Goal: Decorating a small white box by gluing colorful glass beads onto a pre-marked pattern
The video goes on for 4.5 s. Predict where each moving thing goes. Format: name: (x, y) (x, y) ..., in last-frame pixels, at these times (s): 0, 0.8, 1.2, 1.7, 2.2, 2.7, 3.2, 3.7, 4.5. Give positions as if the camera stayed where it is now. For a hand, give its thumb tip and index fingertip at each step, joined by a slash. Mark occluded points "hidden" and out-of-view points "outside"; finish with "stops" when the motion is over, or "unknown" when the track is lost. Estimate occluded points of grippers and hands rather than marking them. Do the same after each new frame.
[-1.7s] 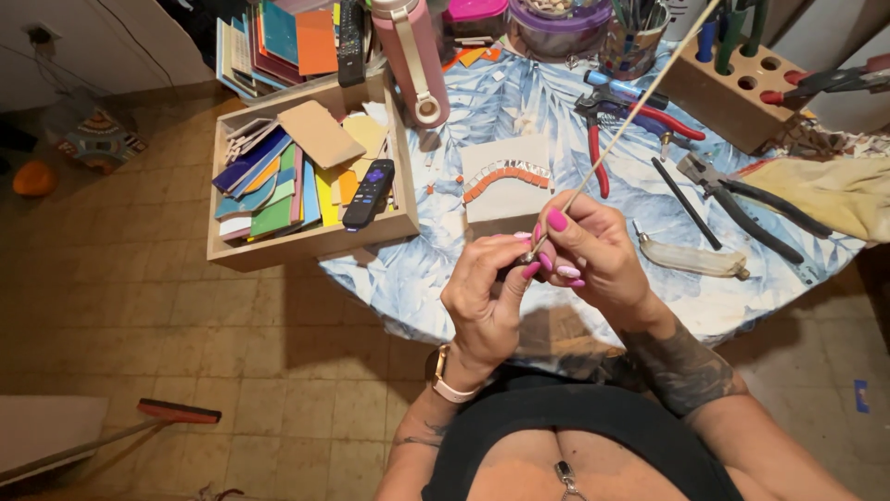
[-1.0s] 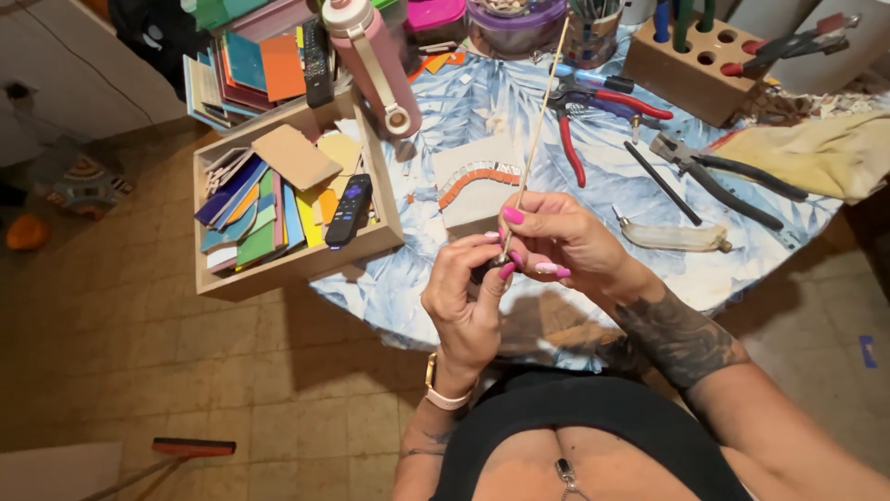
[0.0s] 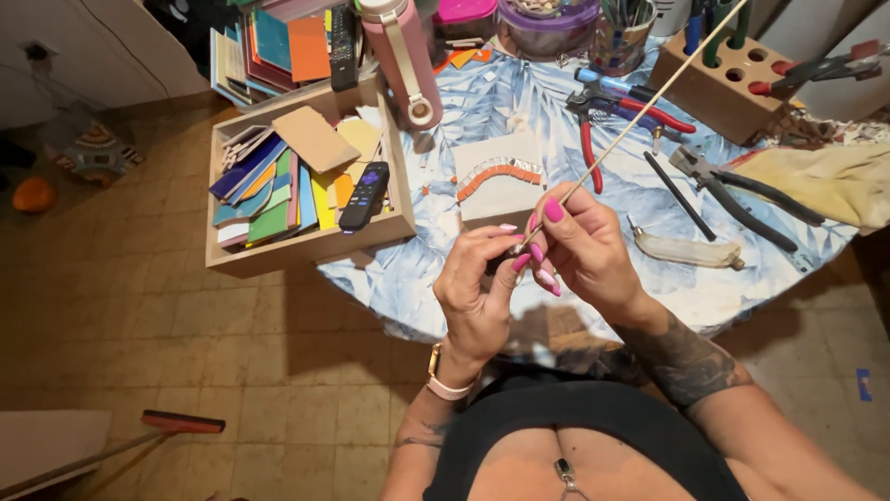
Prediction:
thin wooden skewer: (634, 120) (630, 125) (605, 141) (694, 156) (628, 126) (615, 106) (534, 154) stops
left hand: (522, 251)/(518, 239) (523, 250)/(519, 235) (522, 251)/(518, 236) (516, 252)/(514, 232) (525, 255)/(524, 237) (511, 256)/(503, 235) (506, 293)/(480, 233) (488, 277)/(455, 228) (521, 298)/(475, 243)
right hand: (553, 206)/(535, 223) (545, 211)/(533, 223) (540, 210)/(527, 223) (542, 224)/(526, 228) (550, 221)/(534, 244) (587, 195)/(588, 227) (473, 288)/(472, 222) (448, 274)/(474, 236) (478, 284)/(506, 251)

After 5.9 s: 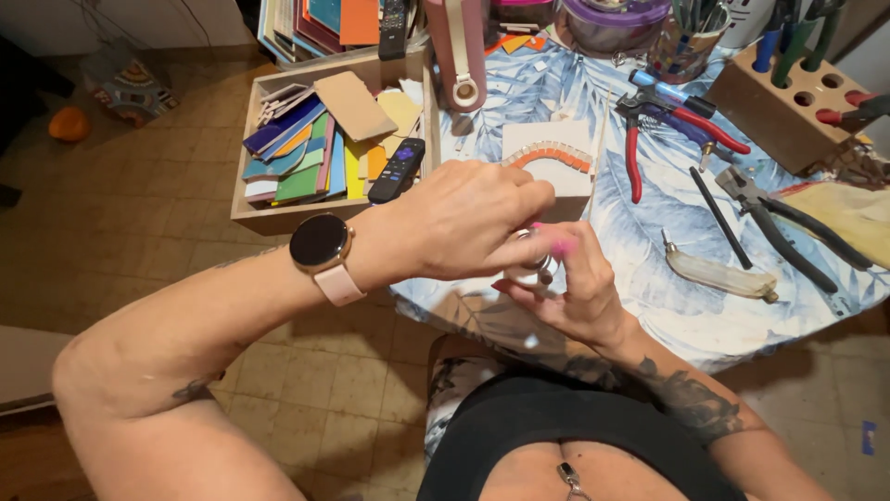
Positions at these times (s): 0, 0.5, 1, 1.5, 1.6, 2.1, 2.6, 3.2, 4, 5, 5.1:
green glass bead: (578, 276) (578, 276) (578, 276) (578, 276) (578, 276) (578, 276) (578, 276) (578, 276) (578, 276) (590, 295) (582, 295)
left hand: (563, 236)/(523, 222) (544, 259)/(531, 268) (549, 252)/(517, 271) (531, 196)/(541, 215) (519, 196)/(527, 208) (493, 222)/(485, 249) (457, 213)/(449, 235) (430, 262)/(412, 265) (335, 289)/(318, 295) (570, 337)/(581, 302) (574, 337)/(590, 304)
right hand: (502, 281)/(535, 238) (497, 300)/(533, 254) (502, 302)/(536, 252) (510, 291)/(557, 220) (513, 289)/(558, 224) (506, 290)/(547, 224) (505, 290)/(544, 226) (503, 289)/(539, 228) (506, 309)/(549, 224) (594, 306)/(595, 286) (594, 332)/(599, 301)

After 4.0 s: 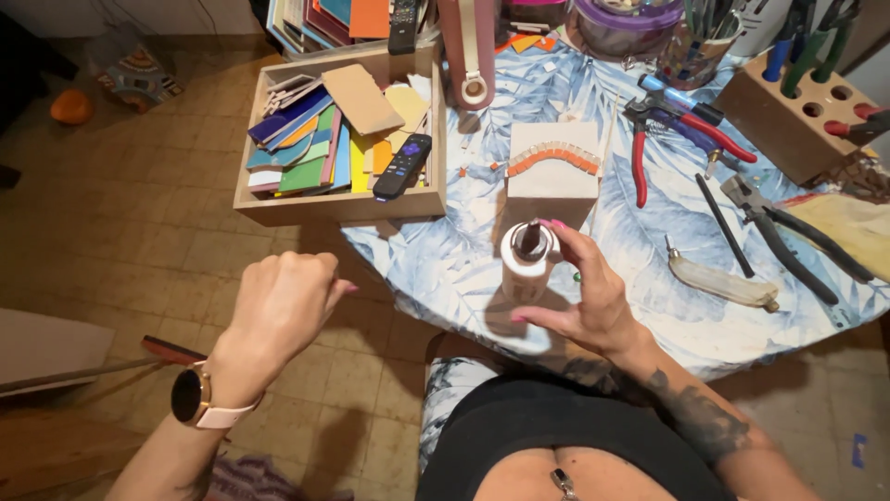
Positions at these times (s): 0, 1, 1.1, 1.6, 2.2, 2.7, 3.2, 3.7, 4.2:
white glue bottle with brown nozzle: (527, 264) (531, 267) (531, 267) (531, 267) (522, 255) (657, 304) (798, 78) (738, 59) (751, 42)
green glass bead: (576, 276) (594, 297) (586, 297) (542, 294) (474, 290) (480, 276) (562, 203) stops
left hand: (340, 283)/(322, 289) (574, 339)/(585, 303) (577, 339)/(595, 306) (553, 334)/(566, 312) (473, 300)/(468, 285) (490, 282)/(487, 264) (576, 218)/(565, 198) (568, 206)/(560, 191) (572, 211)/(563, 197)
right hand: (510, 309)/(556, 225) (597, 309)/(599, 289) (596, 334)/(603, 304) (581, 334)/(583, 307) (554, 254)/(493, 262) (710, 329)/(608, 283) (812, 108)/(858, 1) (720, 109)/(785, 15) (754, 87)/outside

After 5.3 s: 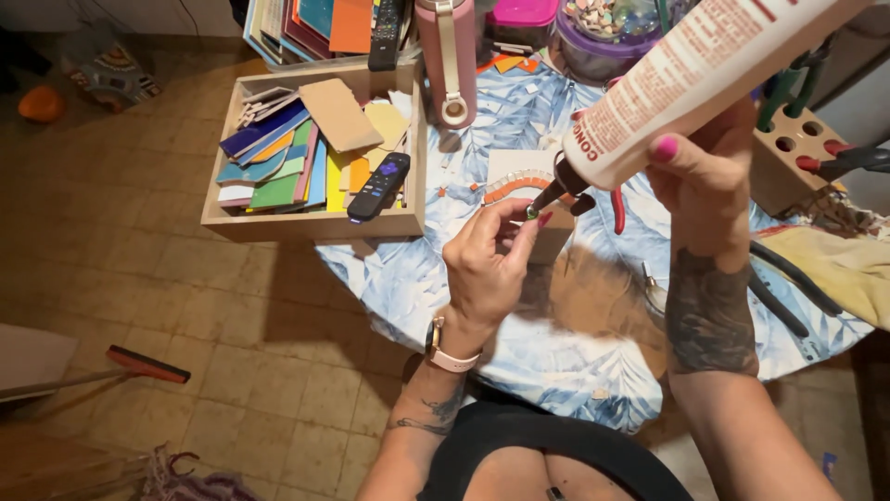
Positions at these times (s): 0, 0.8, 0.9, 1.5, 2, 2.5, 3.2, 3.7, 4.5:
white glue bottle with brown nozzle: (688, 72) (704, 86) (703, 87) (705, 98) (706, 97) (714, 100) (716, 102) (717, 108) (718, 118)
right hand: (657, 142)/(668, 66) (652, 153)/(704, 65) (647, 151)/(673, 73) (657, 161)/(681, 91) (650, 156)/(664, 88) (662, 205)/(669, 159) (686, 216)/(686, 167) (694, 218)/(688, 169) (711, 223)/(694, 171)

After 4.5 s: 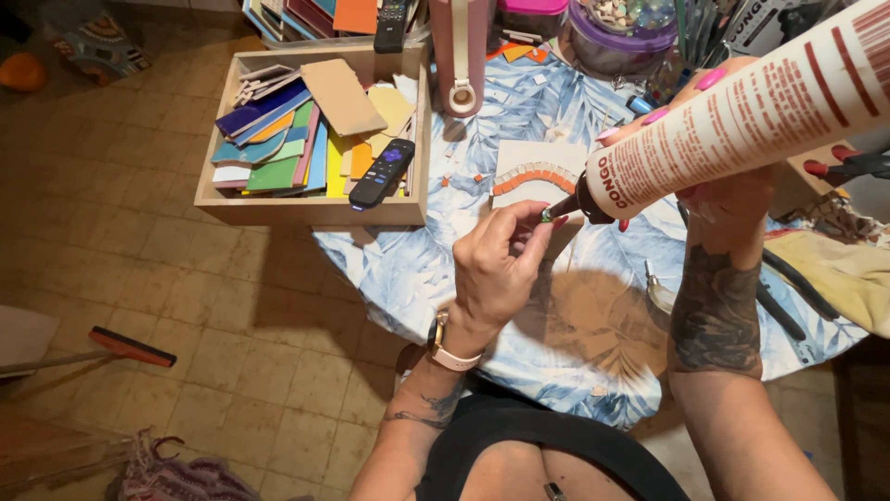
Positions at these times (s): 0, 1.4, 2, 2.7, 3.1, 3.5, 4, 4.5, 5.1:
white glue bottle with brown nozzle: (737, 121) (646, 69) (569, 93) (578, 89) stops
green glass bead: (547, 216) (537, 221) (525, 213) (589, 232) (628, 245) (561, 218) (545, 212) stops
left hand: (545, 221)/(539, 208) (548, 227)/(531, 216) (534, 216)/(525, 204) (574, 249)/(587, 227) (589, 316)/(612, 251) (522, 250)/(481, 204) (544, 222)/(486, 155) (559, 228)/(486, 145) (553, 219)/(486, 147)
right hand: (720, 227)/(705, 174) (687, 48)/(607, 68) (559, 130)/(590, 81) (573, 253)/(569, 227) (622, 245)/(631, 221) (561, 218)/(561, 207) (542, 223)/(545, 200) (673, 200)/(665, 190) (559, 252)/(545, 213)

